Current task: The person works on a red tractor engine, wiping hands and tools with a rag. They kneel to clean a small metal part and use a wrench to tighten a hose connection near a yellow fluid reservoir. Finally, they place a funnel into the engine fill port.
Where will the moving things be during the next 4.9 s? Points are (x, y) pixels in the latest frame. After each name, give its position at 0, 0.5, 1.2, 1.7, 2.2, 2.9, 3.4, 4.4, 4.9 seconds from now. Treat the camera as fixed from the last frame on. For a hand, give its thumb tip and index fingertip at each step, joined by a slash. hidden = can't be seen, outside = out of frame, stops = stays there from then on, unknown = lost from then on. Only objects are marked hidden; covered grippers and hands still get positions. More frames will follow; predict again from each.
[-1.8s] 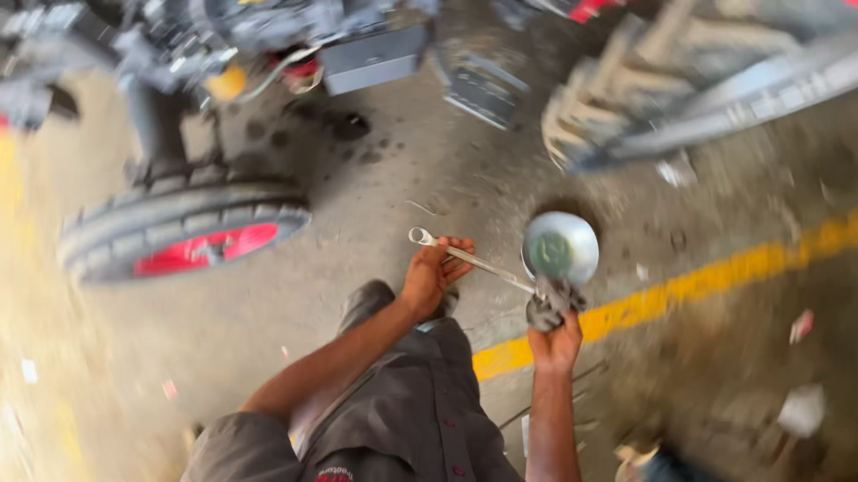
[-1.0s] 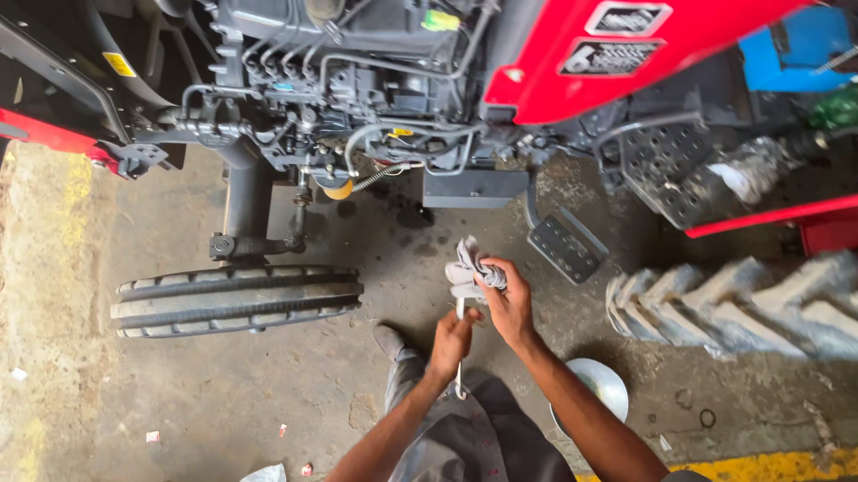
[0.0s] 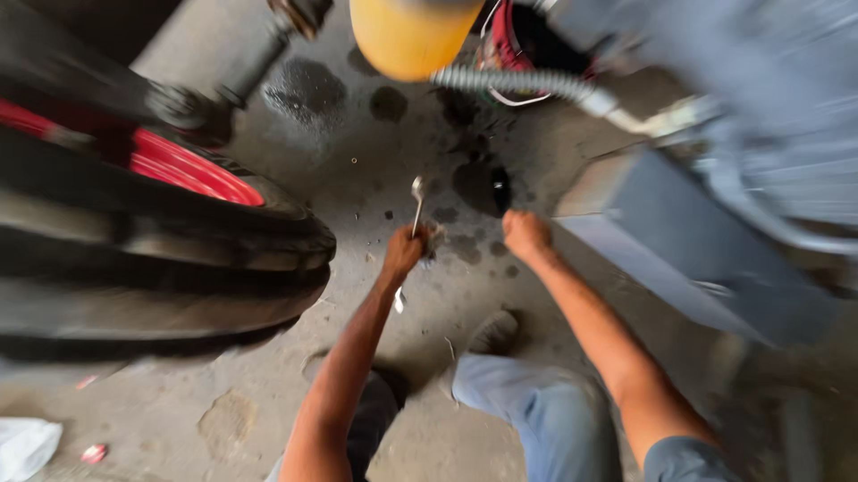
grey cloth rag: (429, 241) (386, 154) (447, 147) (468, 156) (472, 156) (508, 162) (489, 164) (481, 157) (490, 163)
left hand: (424, 237)/(431, 235) (399, 170)/(392, 165) (436, 141)/(449, 138) (455, 142)/(467, 131) (464, 130)/(463, 139) (505, 162)/(512, 148) (476, 139)/(496, 152) (484, 148)/(492, 147) (495, 165)/(498, 148)
right hand: (509, 225)/(507, 226) (492, 177)/(494, 172) (460, 179)/(457, 167) (470, 174)/(471, 167) (494, 164)/(490, 151) (511, 180)/(515, 161) (508, 158)/(505, 156) (489, 159)/(490, 142) (504, 158)/(502, 154)

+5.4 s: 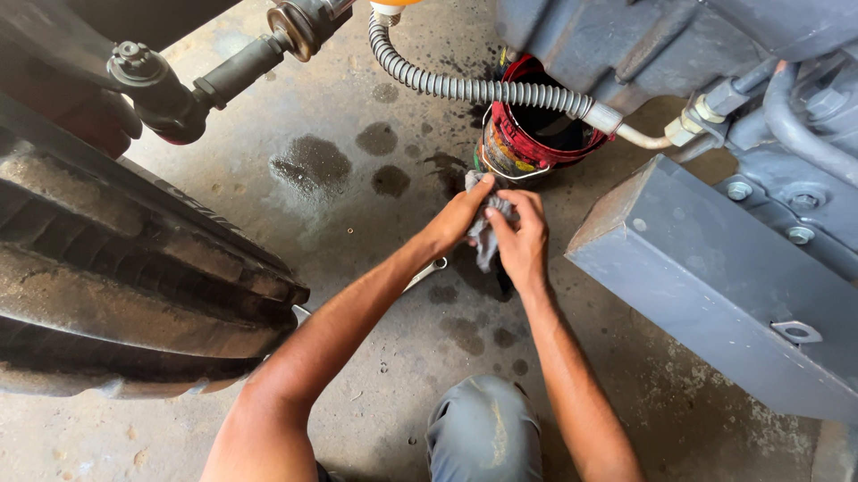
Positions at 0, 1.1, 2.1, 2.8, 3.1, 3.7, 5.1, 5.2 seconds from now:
grey cloth rag: (487, 221) (496, 217) (466, 411) (504, 460) (512, 263) (495, 225) (512, 239) (510, 238)
small metal drain plug: hidden hidden (458, 221) (492, 195) (503, 214) hidden hidden hidden
left hand: (489, 180)/(502, 212) (494, 207)/(498, 202) (459, 216)/(456, 222) (487, 193)/(489, 200) (502, 206)/(503, 212) (501, 211)/(507, 220) (506, 239)/(504, 222) (509, 236)/(507, 218)
right hand: (495, 213)/(502, 200) (516, 205)/(509, 195) (467, 399)/(455, 382) (511, 417)/(497, 407) (543, 253)/(539, 238) (514, 220)/(503, 204) (524, 215)/(517, 199) (524, 212)/(516, 200)

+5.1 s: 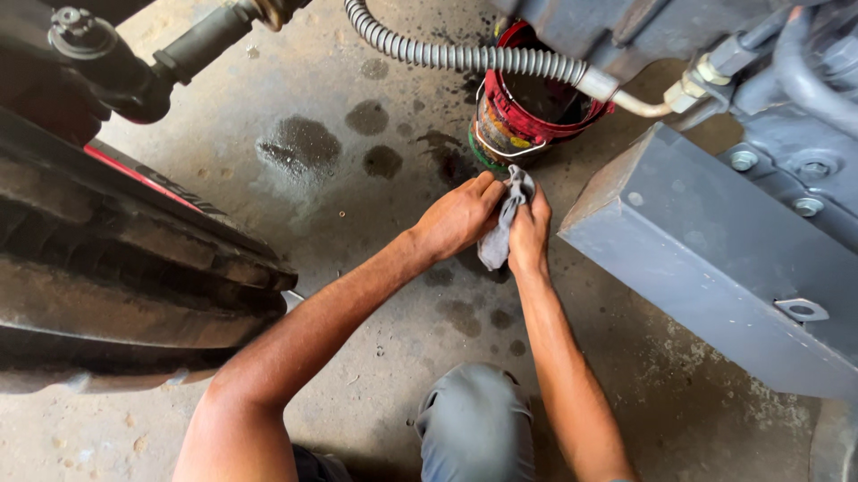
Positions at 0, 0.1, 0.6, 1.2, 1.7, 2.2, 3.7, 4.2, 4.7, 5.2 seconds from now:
grey cloth rag: (504, 217) (502, 216) (492, 211) (485, 216) (488, 216) (383, 328) (421, 284) (452, 223) (470, 234) (460, 233)
small metal drain plug: hidden hidden hidden hidden hidden (400, 191) (436, 177) hidden hidden hidden
left hand: (497, 218)/(494, 199) (500, 214)/(498, 195) (486, 199)/(491, 176) (479, 180)/(489, 178) (480, 184)/(485, 190) (390, 192)/(402, 195) (427, 186)/(436, 174) (448, 230)/(441, 209) (454, 236)/(448, 188) (455, 236)/(440, 220)
right hand: (516, 192)/(509, 175) (517, 189)/(508, 176) (506, 183)/(501, 173) (502, 190)/(490, 170) (497, 193)/(493, 182) (385, 337)/(374, 305) (440, 292)/(421, 288) (465, 218)/(459, 198) (481, 208)/(464, 195) (481, 194)/(457, 201)

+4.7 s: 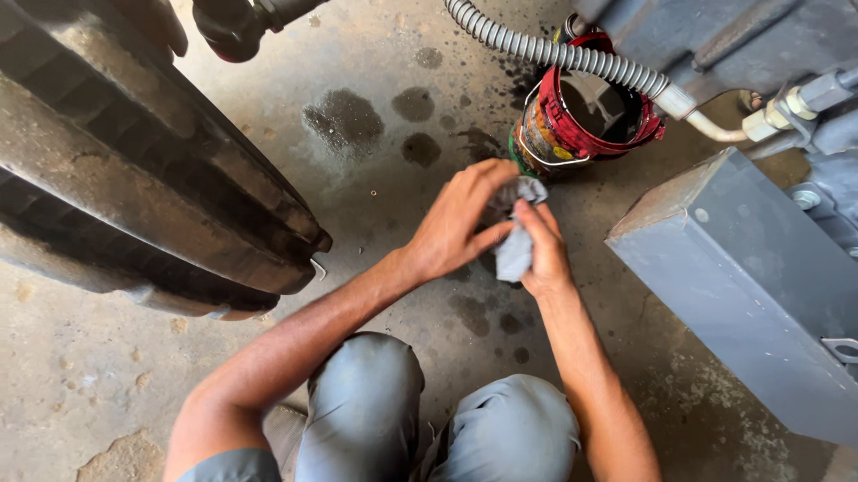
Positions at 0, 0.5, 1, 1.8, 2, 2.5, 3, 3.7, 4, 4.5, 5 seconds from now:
grey cloth rag: (516, 225) (505, 221) (511, 214) (495, 185) (488, 192) (489, 184) (506, 173) (524, 190) (509, 206) (494, 207) (575, 146)
left hand: (503, 223)/(508, 174) (499, 225)/(488, 207) (507, 214)/(502, 190) (484, 199)/(479, 189) (478, 187)/(482, 179) (476, 192)/(474, 178) (474, 188)/(481, 182) (480, 197)/(488, 192) (478, 193)/(484, 204) (470, 190)/(476, 206) (470, 181)/(483, 189)
right hand: (528, 202)/(513, 187) (527, 191)/(502, 194) (524, 189)/(504, 206) (503, 187)/(495, 187) (502, 186)/(495, 189) (493, 187)/(491, 178) (532, 187)/(526, 166) (527, 186)/(530, 168) (498, 205)/(502, 185) (502, 201)/(501, 174) (571, 160)/(568, 144)

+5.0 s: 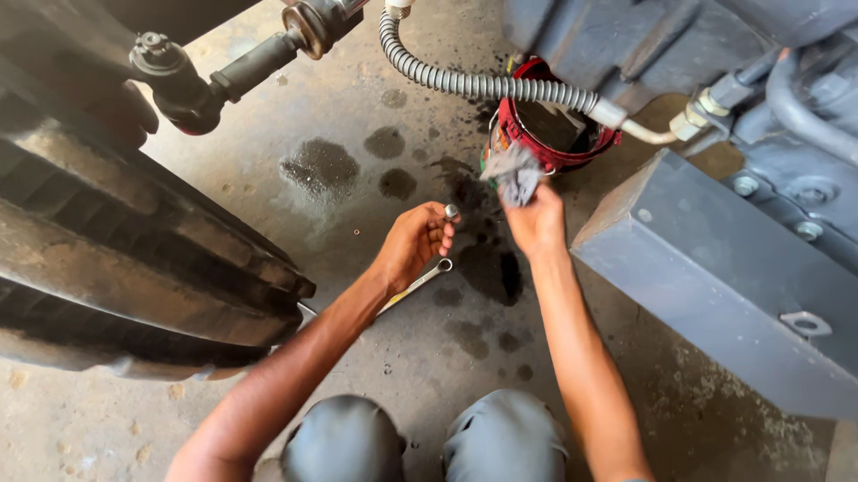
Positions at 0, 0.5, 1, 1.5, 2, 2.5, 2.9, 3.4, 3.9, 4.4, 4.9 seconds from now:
grey cloth rag: (512, 171) (542, 111) (565, 65) (556, 49) (472, 91) (399, 114) stops
small metal drain plug: (452, 212) (472, 200) (466, 152) (460, 110) (456, 73) hidden hidden hidden hidden hidden hidden
left hand: (438, 212)/(451, 218) (457, 198)/(466, 208) (473, 112)/(483, 121) (475, 110)/(486, 111) (446, 76)/(459, 79) (475, 103)/(478, 113) (508, 104)/(515, 98) (531, 88)/(539, 82) (532, 87)/(540, 88) stops
right hand: (536, 177)/(530, 163) (584, 91)/(574, 81) (588, 86)/(582, 75) (577, 83)/(574, 76) (495, 145)/(485, 131) (493, 109)/(490, 87) (556, 85)/(553, 83) (553, 83)/(547, 86) (571, 81)/(565, 81) (573, 86)/(566, 82) (564, 86)/(558, 80)

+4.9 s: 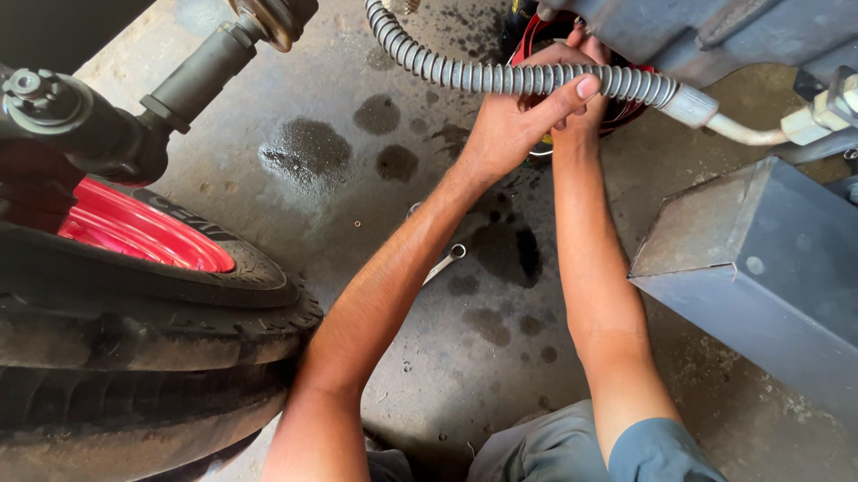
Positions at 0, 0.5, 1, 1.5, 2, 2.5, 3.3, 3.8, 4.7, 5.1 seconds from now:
grey cloth rag: (414, 210) (414, 210) hidden hidden hidden hidden (428, 227) (453, 107) (471, 108) (554, 52)
left hand: (590, 86)/(594, 78) (588, 87)/(589, 84) (587, 87)/(590, 85) (586, 90)/(585, 94) (588, 90)/(586, 94) (560, 117)/(548, 111) (423, 238)/(429, 231) (457, 105)/(443, 86) (457, 90)/(463, 96) (492, 91)/(499, 93)
right hand: (597, 42)/(588, 34) (616, 34)/(609, 24) (609, 40)/(596, 38) (614, 31)/(596, 43) (613, 34)/(594, 47) (636, 20)/(605, 24) (616, 10)/(599, 22) (493, 86)/(466, 85) (486, 99)/(486, 105) (593, 47)/(581, 44)

